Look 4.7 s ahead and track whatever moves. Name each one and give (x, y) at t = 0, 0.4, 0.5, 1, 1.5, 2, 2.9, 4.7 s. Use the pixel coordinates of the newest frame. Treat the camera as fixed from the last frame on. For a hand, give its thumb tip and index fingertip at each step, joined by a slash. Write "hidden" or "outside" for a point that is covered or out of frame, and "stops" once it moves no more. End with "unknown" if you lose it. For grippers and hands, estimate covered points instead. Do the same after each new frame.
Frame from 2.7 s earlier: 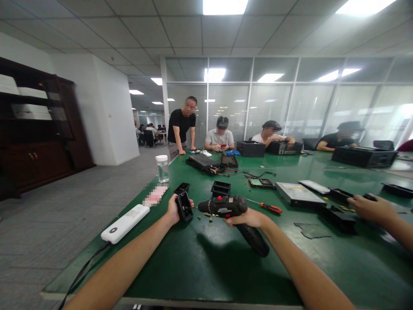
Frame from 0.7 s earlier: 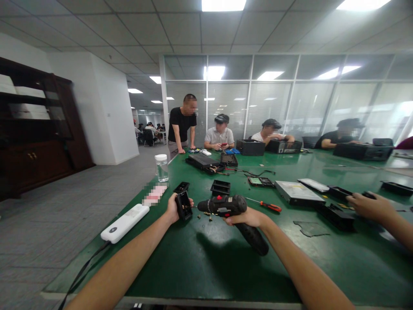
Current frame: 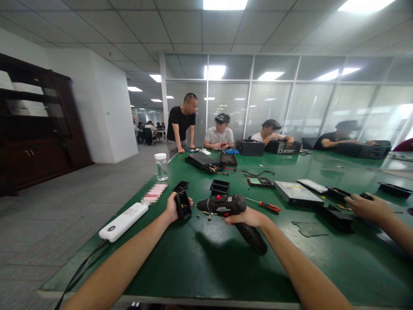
small black plastic box: (183, 206) (183, 205) (183, 205) (183, 205) (183, 205) (183, 205) (183, 205) (187, 194)
left hand: (179, 193)/(189, 197) (179, 193)/(189, 197) (179, 193)/(189, 197) (179, 193)/(189, 197) (179, 193)/(190, 197) (179, 193)/(189, 198) (178, 193)/(189, 197) (183, 184)/(191, 186)

